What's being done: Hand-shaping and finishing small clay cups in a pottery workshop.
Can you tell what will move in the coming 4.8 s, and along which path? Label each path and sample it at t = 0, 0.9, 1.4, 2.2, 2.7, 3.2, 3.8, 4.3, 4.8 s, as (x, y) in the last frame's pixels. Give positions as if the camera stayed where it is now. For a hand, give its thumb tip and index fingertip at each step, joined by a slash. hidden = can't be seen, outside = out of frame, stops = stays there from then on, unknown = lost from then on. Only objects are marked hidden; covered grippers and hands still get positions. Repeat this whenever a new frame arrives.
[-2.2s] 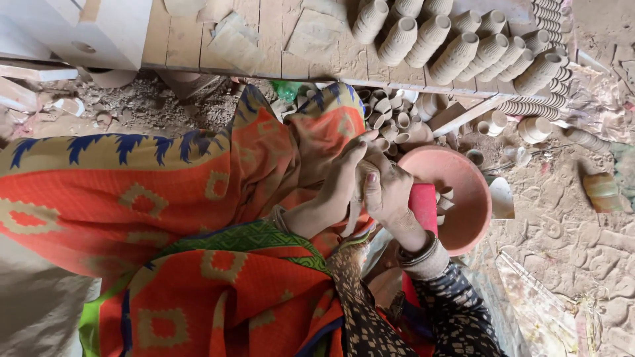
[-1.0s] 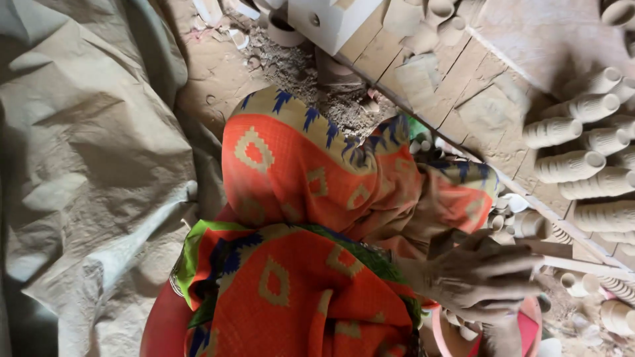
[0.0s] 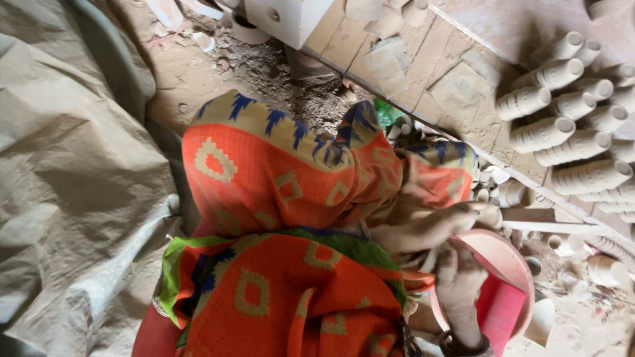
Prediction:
small patterned clay cup: (451, 250) (485, 272) (411, 258) (417, 260) (419, 261) (432, 255) (465, 262) (466, 251) (439, 255)
worn sandpaper piece: (433, 256) (432, 215) (435, 255) (439, 260) (430, 233) (391, 239) (388, 264) (432, 249) (434, 205)
left hand: (276, 208)/(283, 183) (436, 225)/(448, 212) (450, 262)/(470, 226) (452, 278)/(479, 244) (446, 248)/(466, 211) (424, 212)/(432, 185) (411, 260)/(414, 260) (430, 255)/(432, 262) (434, 274)/(447, 265)
right hand: (446, 251)/(446, 235) (498, 260)/(457, 252) (412, 249)/(407, 241) (413, 247)/(415, 242) (421, 245)/(412, 238) (447, 252)/(435, 236) (476, 253)/(454, 236) (483, 245)/(461, 228) (469, 241)/(440, 229)

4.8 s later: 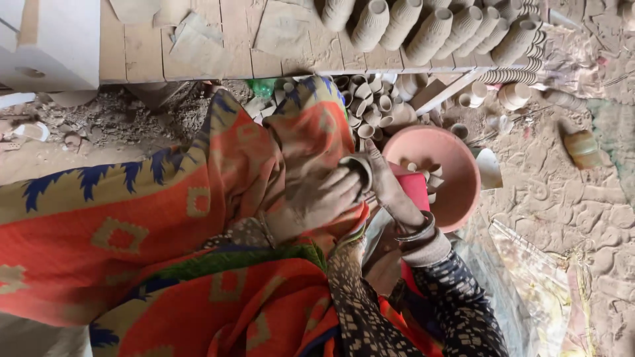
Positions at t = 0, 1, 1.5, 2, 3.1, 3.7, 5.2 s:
small patterned clay cup: (356, 176) (371, 160) (369, 121) (348, 11) outside stops
worn sandpaper piece: (326, 136) (239, 39) (187, 28) (195, 40) (201, 20) (193, 12) (193, 12)
small patterned clay cup: outside outside outside outside outside outside (314, 39)
small clay cup: outside outside outside outside outside outside (241, 16)
left hand: (360, 195)/(362, 181) (224, 59)/(234, 42) (226, 40)/(227, 26) (235, 81)/(217, 58) (249, 65)/(225, 34) (197, 3)/outside (244, 46)/(240, 38)
right hand: (374, 144)/(350, 151) (388, 145)/(355, 152) (365, 138)/(377, 114) (339, 29)/outside (281, 82)/(284, 62) (285, 63)/(289, 58) (329, 46)/(296, 44)

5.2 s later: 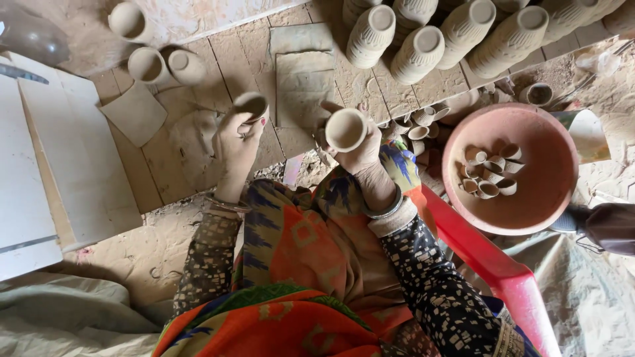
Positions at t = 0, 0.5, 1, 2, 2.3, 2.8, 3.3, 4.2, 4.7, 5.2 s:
worn sandpaper piece: (196, 137) (196, 137) (196, 137) (196, 137) (196, 137) (196, 137) (196, 137) (196, 137) (209, 142) (287, 130)
small patterned clay cup: (345, 130) (333, 118) (308, 121) (314, 119) (329, 121) (359, 144) (348, 130) (342, 124) (359, 133) (345, 140)
small clay cup: (250, 109) (252, 94) stops
left hand: (263, 121)/(256, 113) (296, 118)/(290, 92) (283, 113)/(290, 103) (295, 125)/(300, 86) (313, 136)/(319, 103) (316, 135)/(330, 117) (257, 109)/(264, 89) (204, 133)/(171, 121) (191, 131)/(180, 111) (326, 153)/(333, 125)
right hand: (365, 104)/(322, 109) (363, 99)/(322, 106) (337, 116)/(312, 134) (332, 128)/(314, 114) (345, 117)/(317, 112) (352, 106)/(334, 125) (359, 99)/(325, 129) (368, 101)/(325, 116) (380, 121)/(342, 133) (368, 120)/(337, 127)

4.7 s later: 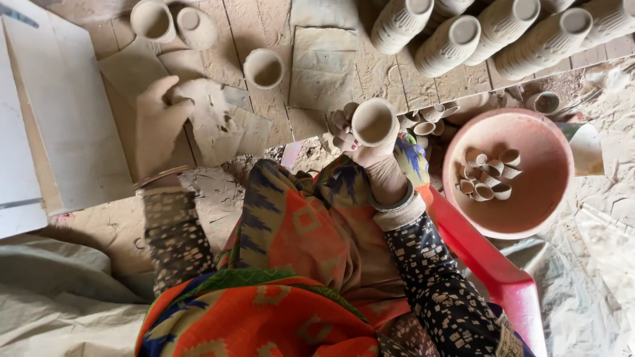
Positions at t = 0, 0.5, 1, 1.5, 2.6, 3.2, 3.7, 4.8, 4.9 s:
worn sandpaper piece: (210, 117) (307, 113) (309, 133) (339, 177) (331, 195) (330, 196) (343, 176) (339, 195) (329, 197)
small patterned clay cup: (374, 123) (355, 127) hidden hidden (328, 160) (329, 160) hidden hidden hidden
left hand: (188, 102)/(177, 78) (340, 141)/(352, 111) (350, 180)/(352, 159) (347, 177)/(339, 140) (308, 152)/(308, 136) (311, 147)/(323, 141) (350, 195)/(355, 167) (329, 163)/(332, 139) (311, 148)/(322, 139)
right hand: (396, 112)/(354, 121) (379, 109)/(345, 113) (335, 148)/(327, 133) (328, 146)/(320, 144) (324, 165)/(318, 159) (323, 160)/(320, 161) (321, 164)/(318, 168) (324, 167)/(318, 174) (322, 162)/(322, 168)

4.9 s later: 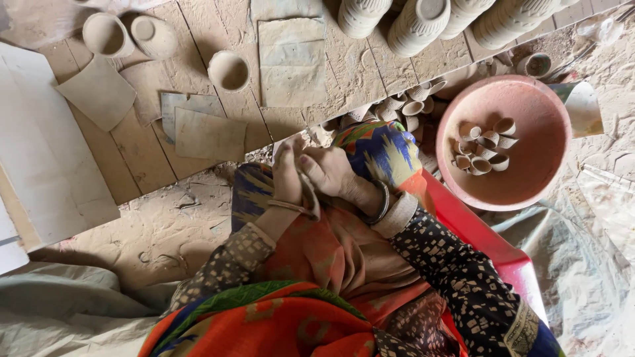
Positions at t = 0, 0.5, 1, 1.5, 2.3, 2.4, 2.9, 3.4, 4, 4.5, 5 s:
worn sandpaper piece: (310, 193) (307, 193) (305, 193) (319, 156) hidden hidden hidden (287, 193) hidden hidden (296, 175)
left hand: (287, 145)/(299, 133) (330, 188)/(338, 162) (288, 141)/(296, 132) (323, 160)/(321, 129) (325, 183)/(332, 154) (308, 169)/(313, 142) (287, 162)/(274, 135) (270, 140)/(287, 129) (314, 170)/(322, 147) (298, 157)/(290, 133) (277, 125)/(297, 124)
right hand: (302, 157)/(304, 162) (296, 169)/(290, 166) (299, 154)/(291, 150) (292, 155)/(283, 158) (289, 160)/(281, 164) (289, 161)/(282, 165) (277, 166)/(276, 172) (291, 166)/(288, 155) (282, 159)/(282, 161) (289, 158)/(287, 172) (308, 155)/(297, 150)

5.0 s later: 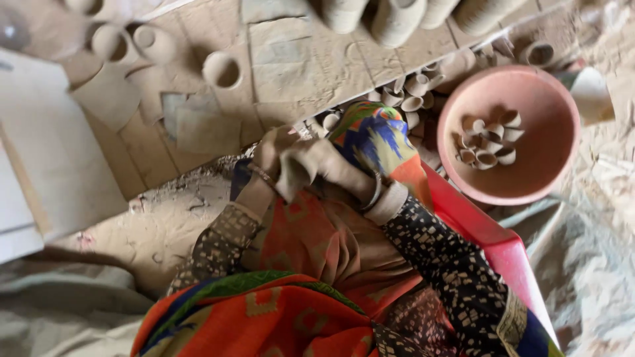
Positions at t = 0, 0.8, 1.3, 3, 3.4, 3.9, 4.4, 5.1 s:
worn sandpaper piece: (291, 174) (168, 243) (136, 249) hidden (302, 237) hidden hidden (257, 189)
small patterned clay cup: (296, 151) (328, 116) (330, 128) hidden (298, 192) hidden hidden (351, 173)
left hand: (268, 128)/(287, 125) (133, 227)/(157, 208) (80, 235)/(114, 208) (275, 236)/(270, 203) (264, 200)/(269, 165) (282, 217)/(284, 180) (278, 183)/(288, 148) (221, 172)/(243, 151)
right hand: (298, 152)/(289, 149) (343, 100)/(318, 117) (346, 113)/(320, 129) (304, 173)/(290, 158) (293, 197)/(295, 188) (305, 189)/(299, 180) (322, 184)/(318, 181) (340, 185)/(337, 162)

